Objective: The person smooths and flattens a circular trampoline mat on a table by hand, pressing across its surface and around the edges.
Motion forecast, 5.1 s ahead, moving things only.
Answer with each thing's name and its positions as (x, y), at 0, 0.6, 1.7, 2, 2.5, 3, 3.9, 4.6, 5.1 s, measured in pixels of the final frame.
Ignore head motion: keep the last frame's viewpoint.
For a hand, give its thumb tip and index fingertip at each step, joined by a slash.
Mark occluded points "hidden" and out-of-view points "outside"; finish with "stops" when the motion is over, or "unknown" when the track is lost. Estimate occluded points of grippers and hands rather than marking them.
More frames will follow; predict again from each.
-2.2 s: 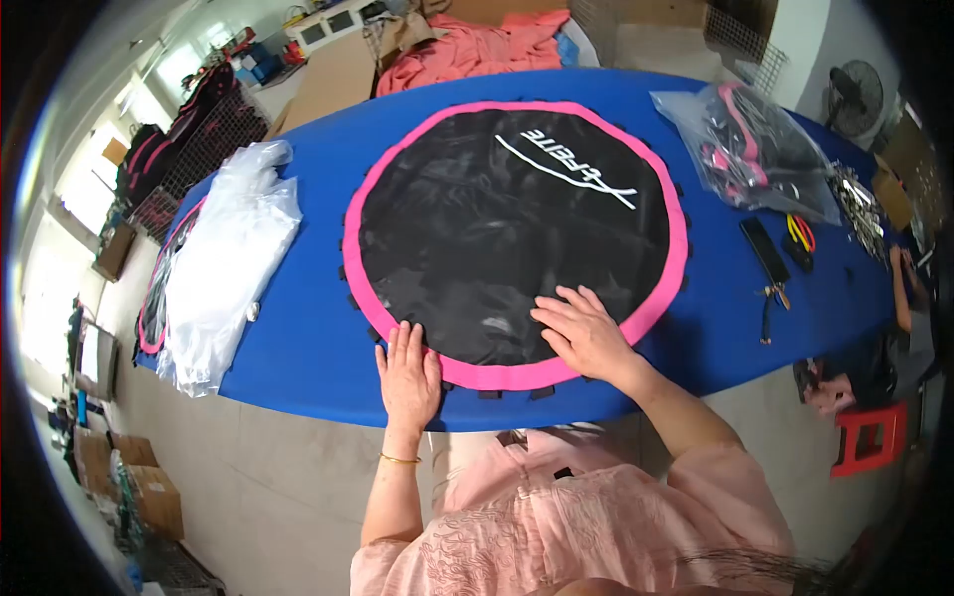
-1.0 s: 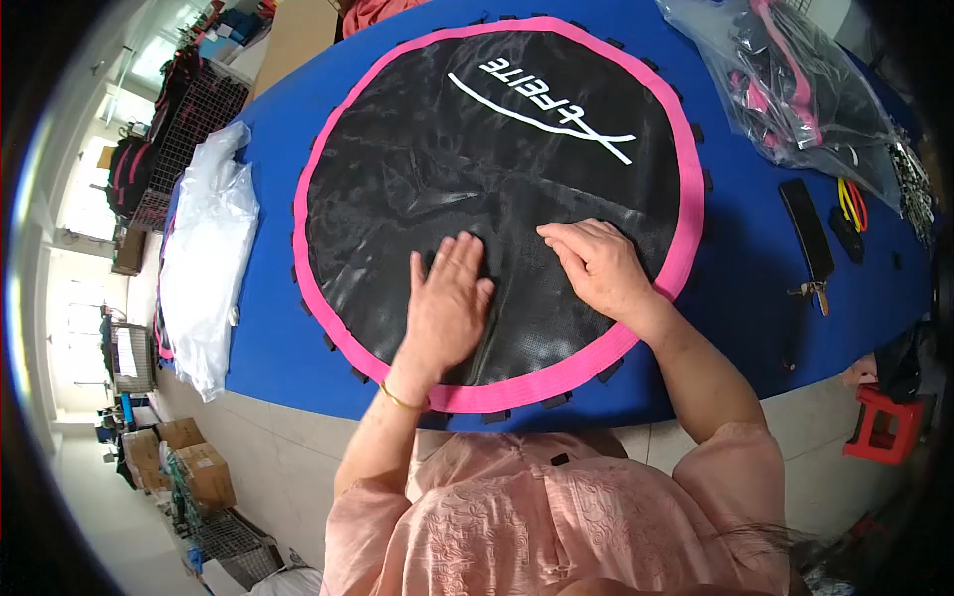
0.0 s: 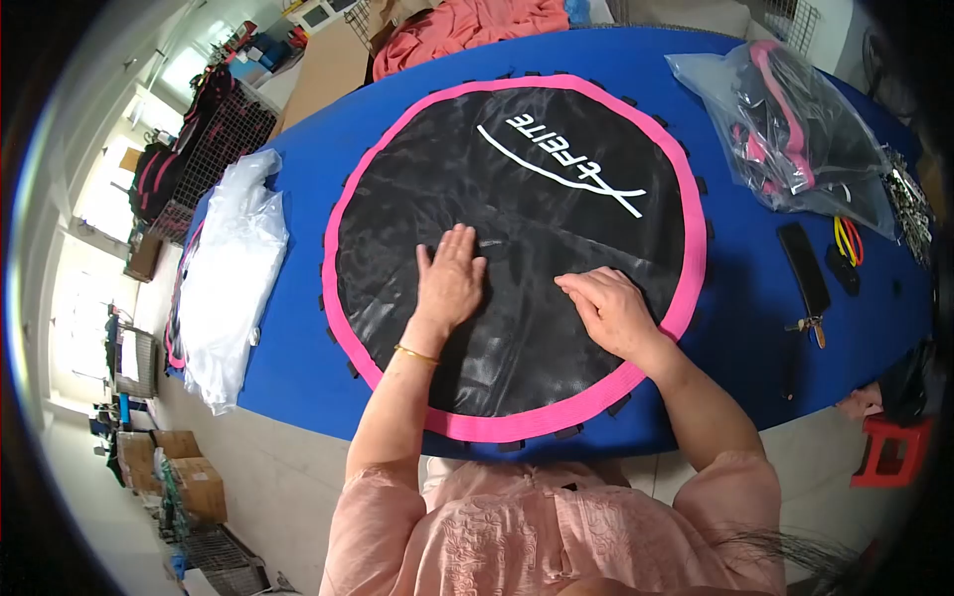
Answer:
left hand: (480, 260)/(467, 228) (431, 225)/(420, 202) (511, 274)/(500, 239) (452, 271)/(441, 242) (396, 311)/(381, 286) (419, 302)/(406, 275) (357, 243)/(344, 229) (484, 214)/(476, 189) (458, 243)/(447, 217)

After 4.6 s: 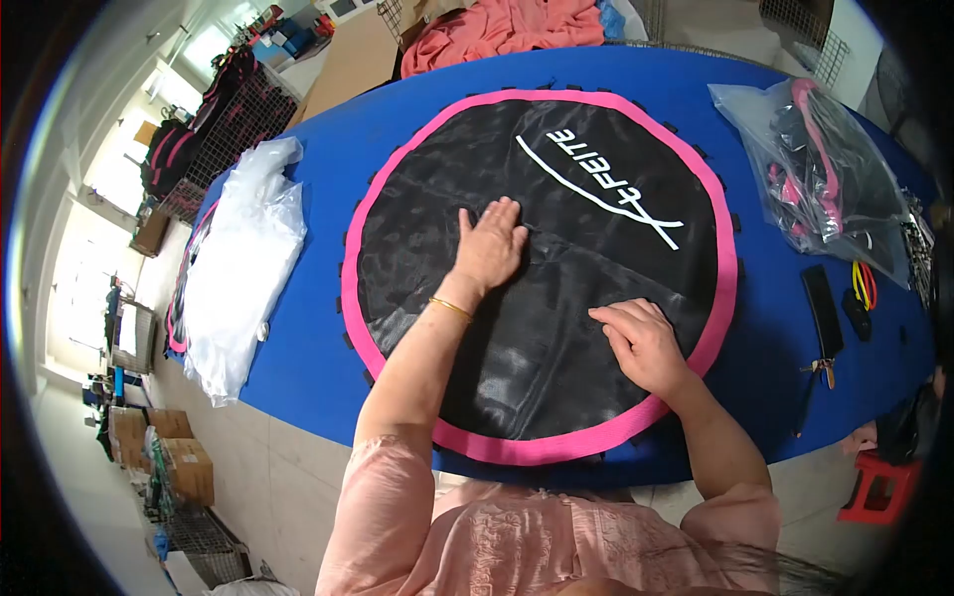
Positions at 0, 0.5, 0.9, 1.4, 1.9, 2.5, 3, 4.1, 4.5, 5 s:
left hand: (520, 231)/(513, 203) (491, 258)/(481, 229) (530, 292)/(520, 257) (406, 322)/(391, 297) (461, 302)/(446, 272) (406, 338)/(387, 311) (521, 282)/(505, 248) (621, 315)/(621, 275) (508, 241)/(500, 213) (485, 248)/(477, 220)
right hand: (612, 328)/(600, 314) (612, 328)/(600, 314) (612, 329)/(600, 315) (612, 330)/(599, 314) (611, 331)/(597, 317) (611, 328)/(599, 314) (612, 329)/(599, 315) (661, 285)/(659, 268) (655, 286)/(658, 268) (661, 280)/(663, 260)

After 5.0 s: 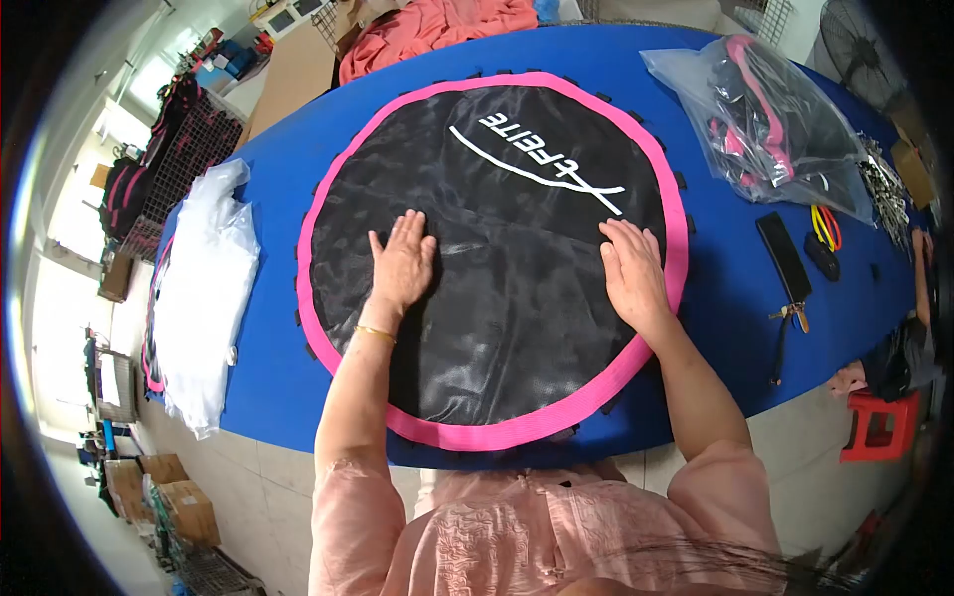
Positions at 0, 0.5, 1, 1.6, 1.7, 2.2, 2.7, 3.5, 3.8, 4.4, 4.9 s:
left hand: (429, 240)/(418, 214) (558, 304)/(554, 261) (523, 276)/(513, 239) (516, 299)/(501, 256) (503, 289)/(488, 249) (424, 223)/(407, 201) (417, 218)/(402, 198) (405, 266)/(386, 242) (461, 265)/(441, 234) (426, 311)/(411, 277) (473, 371)/(452, 330)
right hand: (607, 246)/(607, 226) (651, 225)/(653, 205) (650, 229)/(653, 208) (636, 232)/(651, 207) stops

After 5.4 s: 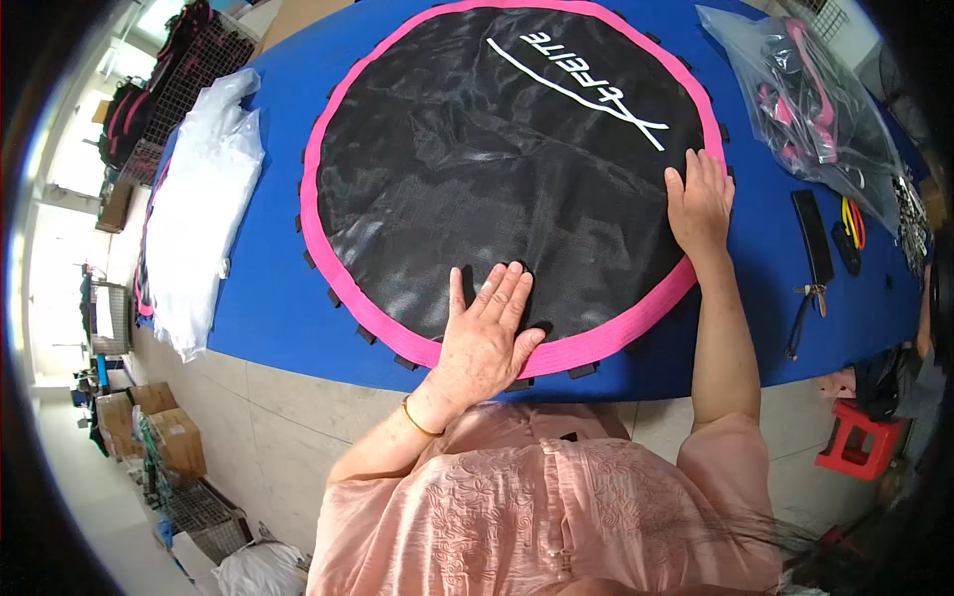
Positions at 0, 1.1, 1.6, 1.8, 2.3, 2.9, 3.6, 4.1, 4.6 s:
left hand: (541, 332)/(528, 276) (536, 335)/(521, 279) (531, 293)/(517, 241) (460, 254)/(443, 212) (394, 223)/(371, 195) (366, 247)/(343, 223) (397, 233)/(376, 204) (396, 218)/(375, 189) (371, 248)/(356, 218)

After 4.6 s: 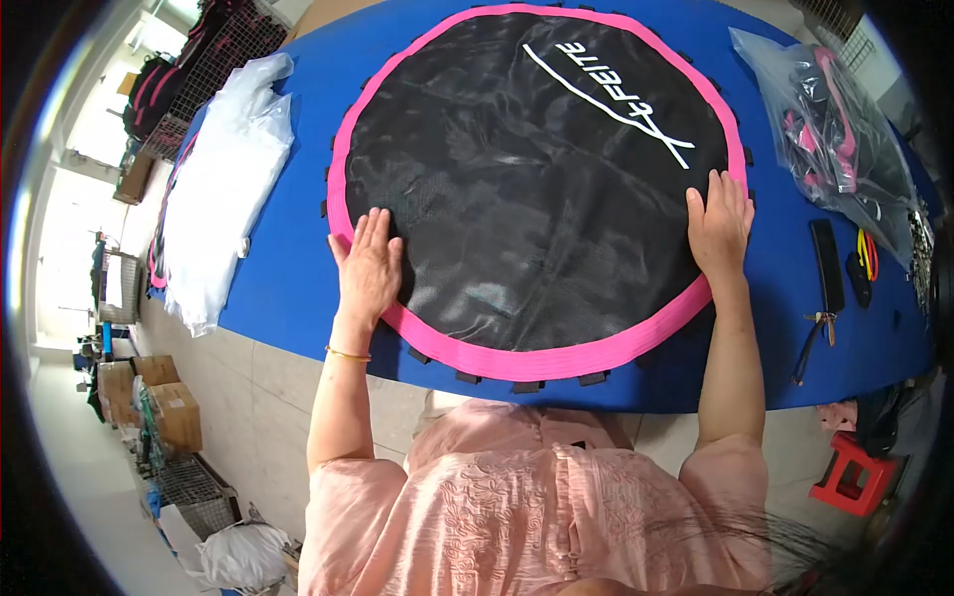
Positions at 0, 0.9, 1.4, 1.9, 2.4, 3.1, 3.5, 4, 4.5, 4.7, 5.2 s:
left hand: (395, 240)/(382, 210) (481, 362)/(498, 324) (426, 302)/(424, 262) (466, 199)/(452, 166) (495, 179)/(483, 149) (497, 206)/(476, 169) (387, 236)/(363, 215) (373, 192)/(354, 176) (373, 147)/(359, 134) (377, 133)/(366, 119) (367, 181)/(357, 162)

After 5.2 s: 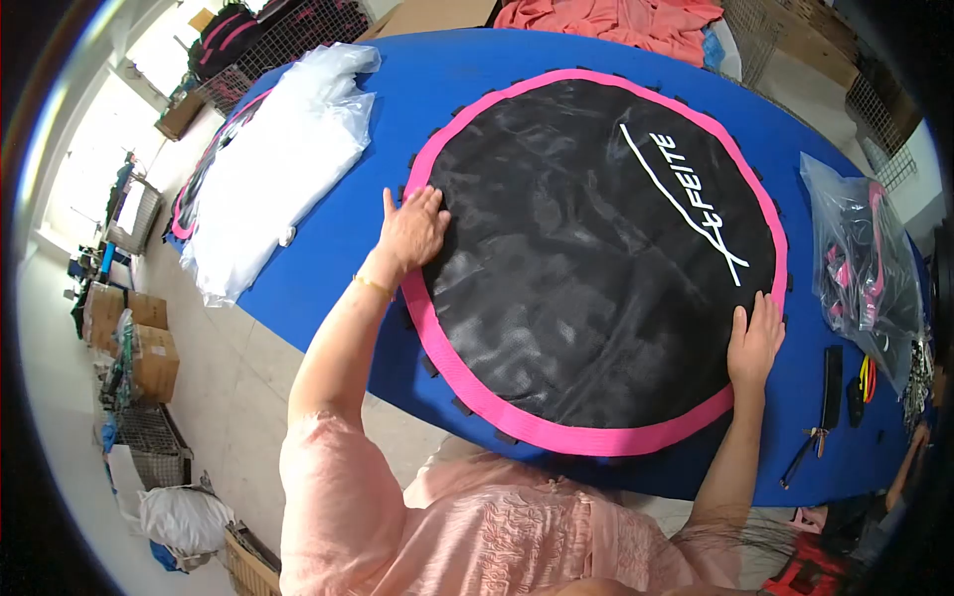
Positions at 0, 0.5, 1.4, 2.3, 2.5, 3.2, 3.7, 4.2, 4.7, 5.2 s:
left hand: (442, 215)/(435, 191) (455, 317)/(440, 279) (471, 304)/(449, 262) (451, 295)/(434, 258) (445, 279)/(435, 246) (520, 429)/(525, 388) (527, 430)/(539, 400) (602, 455)/(622, 426) (695, 415)/(712, 392) (661, 284)/(671, 258)

